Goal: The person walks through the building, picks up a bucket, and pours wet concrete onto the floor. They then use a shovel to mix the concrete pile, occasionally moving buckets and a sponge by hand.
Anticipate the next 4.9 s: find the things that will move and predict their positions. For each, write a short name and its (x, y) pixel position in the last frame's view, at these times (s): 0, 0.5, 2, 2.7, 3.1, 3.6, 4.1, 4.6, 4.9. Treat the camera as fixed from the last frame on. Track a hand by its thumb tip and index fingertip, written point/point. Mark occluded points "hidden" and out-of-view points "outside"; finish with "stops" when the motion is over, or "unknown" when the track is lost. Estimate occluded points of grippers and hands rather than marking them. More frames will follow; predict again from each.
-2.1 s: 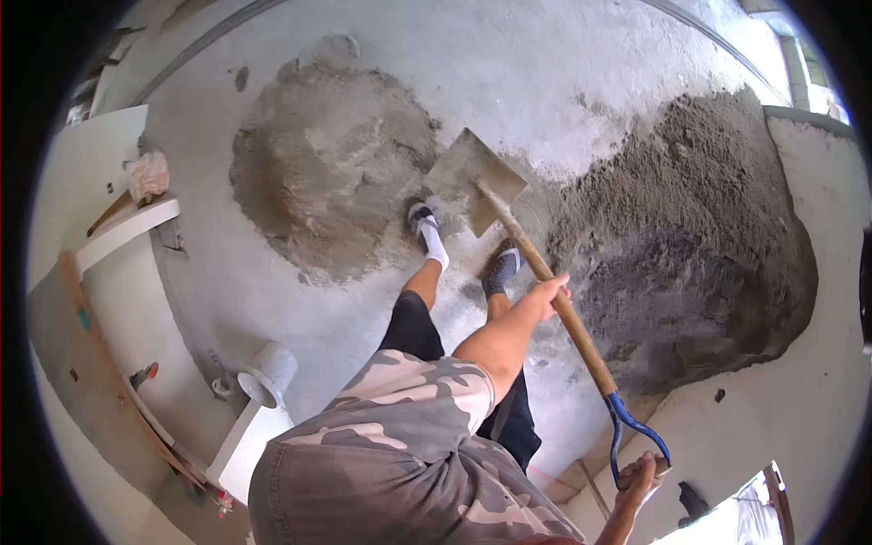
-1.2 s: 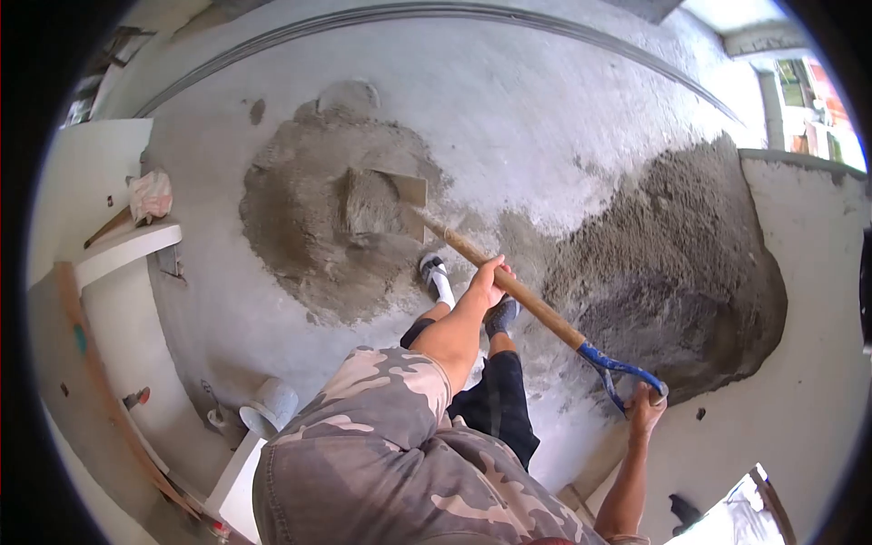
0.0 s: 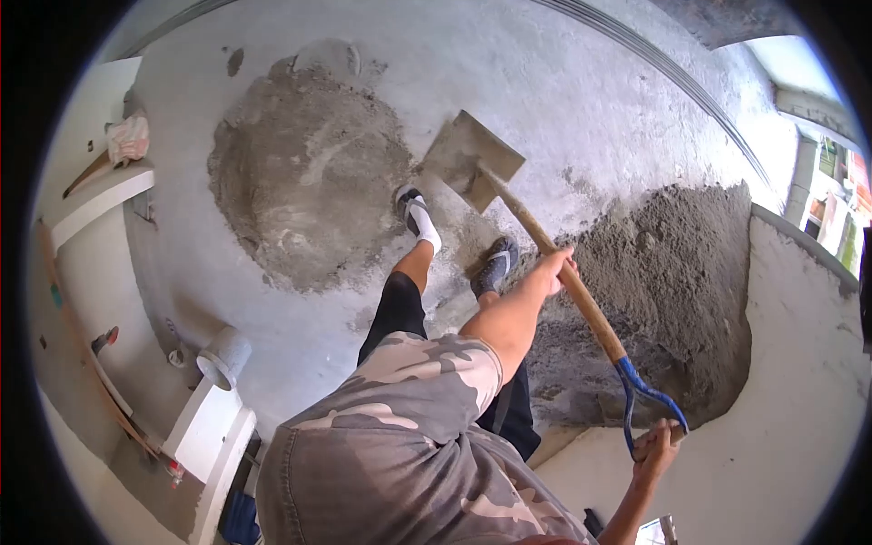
shovel with wooden shaft and blue handle: (545, 247) (319, 149) (306, 415) (304, 366) (291, 373) (303, 380) (301, 339) (279, 354) (253, 383)
left hand: (571, 248)/(569, 258) (386, 125)/(389, 139) (337, 509)/(339, 511) (324, 466)/(327, 470) (338, 467)/(336, 471) (356, 480)/(356, 481) (304, 445)/(306, 450) (320, 457)/(317, 461) (303, 457)/(301, 459)
right hand: (661, 422)/(667, 424) (469, 437)/(524, 427) (316, 407)/(321, 404) (316, 359)/(321, 357) (300, 365)/(303, 366) (301, 391)/(304, 391) (316, 335)/(319, 336) (289, 343)/(292, 346) (260, 362)/(263, 363)

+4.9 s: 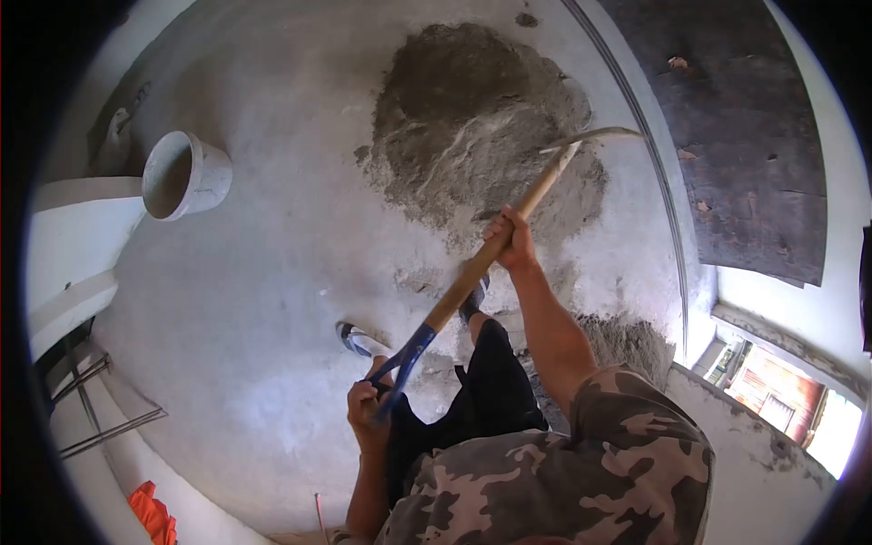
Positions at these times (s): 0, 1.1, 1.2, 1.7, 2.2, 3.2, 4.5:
shovel with wooden shaft and blue handle: (518, 218) (403, 221) (408, 226) (427, 213) (281, 298) (448, 106) (376, 52)
left hand: (387, 394)/(373, 398) (294, 366)/(293, 376) (300, 381)/(298, 389) (312, 394)/(303, 397) (223, 467)/(223, 474) (241, 258)/(220, 255) (198, 56)/(189, 60)
right hand: (504, 208)/(503, 213) (389, 226)/(392, 229) (397, 230)/(400, 233) (425, 201)/(426, 208) (266, 307)/(271, 311) (448, 120)/(445, 133) (361, 56)/(361, 59)

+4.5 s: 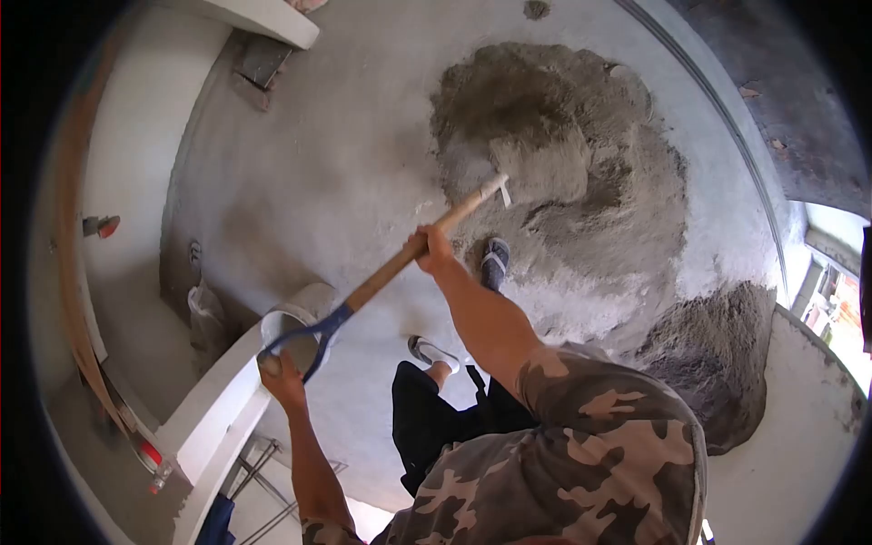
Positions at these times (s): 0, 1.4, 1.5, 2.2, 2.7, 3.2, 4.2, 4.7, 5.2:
shovel with wooden shaft and blue handle: (436, 230) (362, 115) (401, 90) (480, 78) outside outside outside outside outside
left hand: (286, 351)/(277, 351) (202, 168)/(196, 173) (231, 114)/(223, 117) (233, 92)/(218, 77) (190, 31)/(184, 40) outside unknown
right hand: (420, 225)/(421, 227) (351, 120)/(349, 122) (392, 96)/(390, 99) (475, 96)/(465, 102) (374, 6)/(373, 10) outside/(387, 4) outside outside outside

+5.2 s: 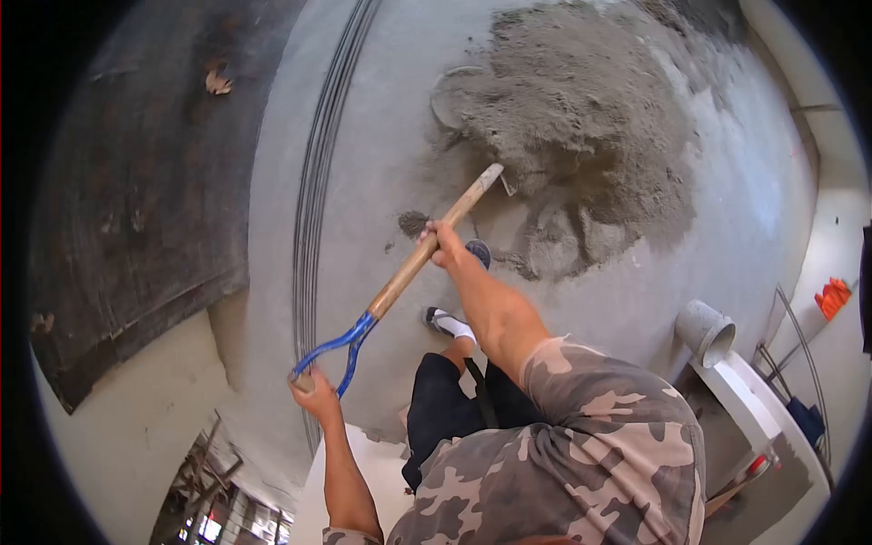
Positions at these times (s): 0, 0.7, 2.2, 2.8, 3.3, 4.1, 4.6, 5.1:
shovel with wooden shaft and blue handle: (446, 225) (567, 163) (395, 107) outside outside outside outside outside
left hand: (316, 365)/(312, 372) (334, 339)/(306, 335) (201, 176)/(194, 181) outside outside unknown
right hand: (429, 222)/(429, 224) (565, 156)/(559, 170) (380, 111)/(379, 116) outside/(546, 1) outside outside outside outside

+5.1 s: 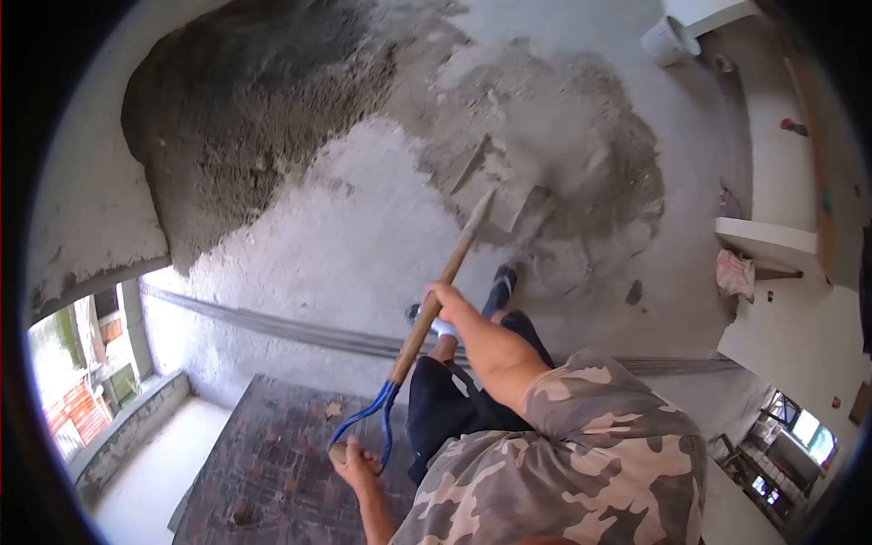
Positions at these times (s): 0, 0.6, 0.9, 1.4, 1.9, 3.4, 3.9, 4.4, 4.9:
shovel with wooden shaft and blue handle: (446, 278) (447, 240) (468, 245) (605, 163) (370, 194) (533, 31) (327, 88) (444, 54) (555, 30)
left hand: (355, 440)/(349, 445) (344, 363)/(339, 367) (343, 380)/(339, 385) (431, 300)/(406, 288) (218, 299)/(212, 307) (331, 73)/(319, 69) (177, 101)/(171, 105) (312, 16)/(306, 17) outside
right hand: (425, 286)/(427, 291) (424, 250)/(424, 253) (448, 250)/(449, 252) (593, 159)/(591, 171) (351, 203)/(352, 209) (522, 40)/(519, 47) (306, 97)/(306, 99) (426, 57)/(427, 63) (541, 27)/(534, 32)

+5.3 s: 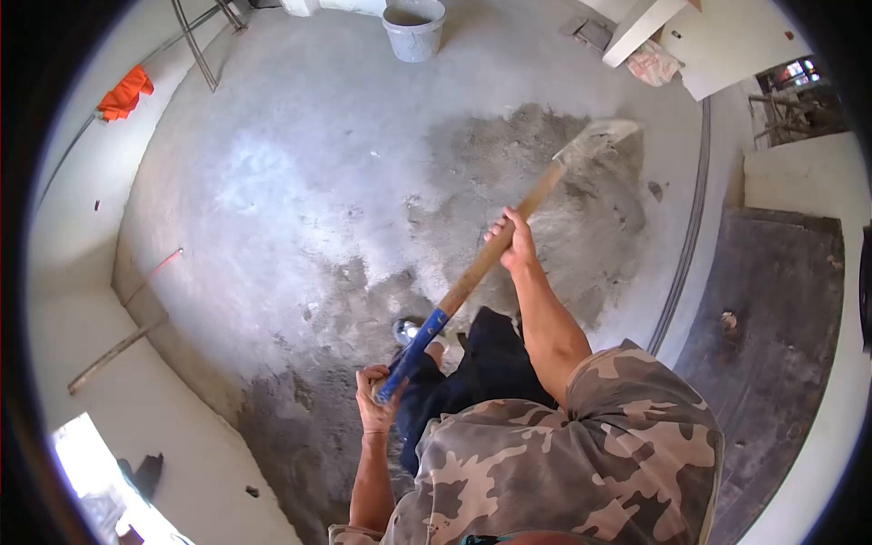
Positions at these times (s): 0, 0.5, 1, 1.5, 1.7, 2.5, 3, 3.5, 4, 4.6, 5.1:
shovel with wooden shaft and blue handle: (522, 215) (357, 211) (406, 143) (479, 77) (468, 38) (418, 91) (479, 83) (510, 57) (319, 124) (416, 172) (468, 192)
left hand: (402, 383)/(383, 380) (251, 324)/(244, 330) (289, 158)/(280, 161) (331, 100)/(324, 91) (313, 71)/(310, 63) (312, 54)/(306, 54) (354, 44)/(348, 42) (343, 63)/(340, 56) (194, 122)/(187, 122) (290, 146)/(281, 146) (320, 159)/(313, 162)
right hand: (507, 212)/(507, 221) (341, 218)/(343, 222) (392, 157)/(393, 161) (486, 104)/(484, 109) (476, 62)/(471, 65) (401, 96)/(399, 99) (471, 79)/(469, 81) (511, 66)/(502, 68) (311, 126)/(308, 129) (404, 175)/(403, 178) (459, 187)/(466, 209)

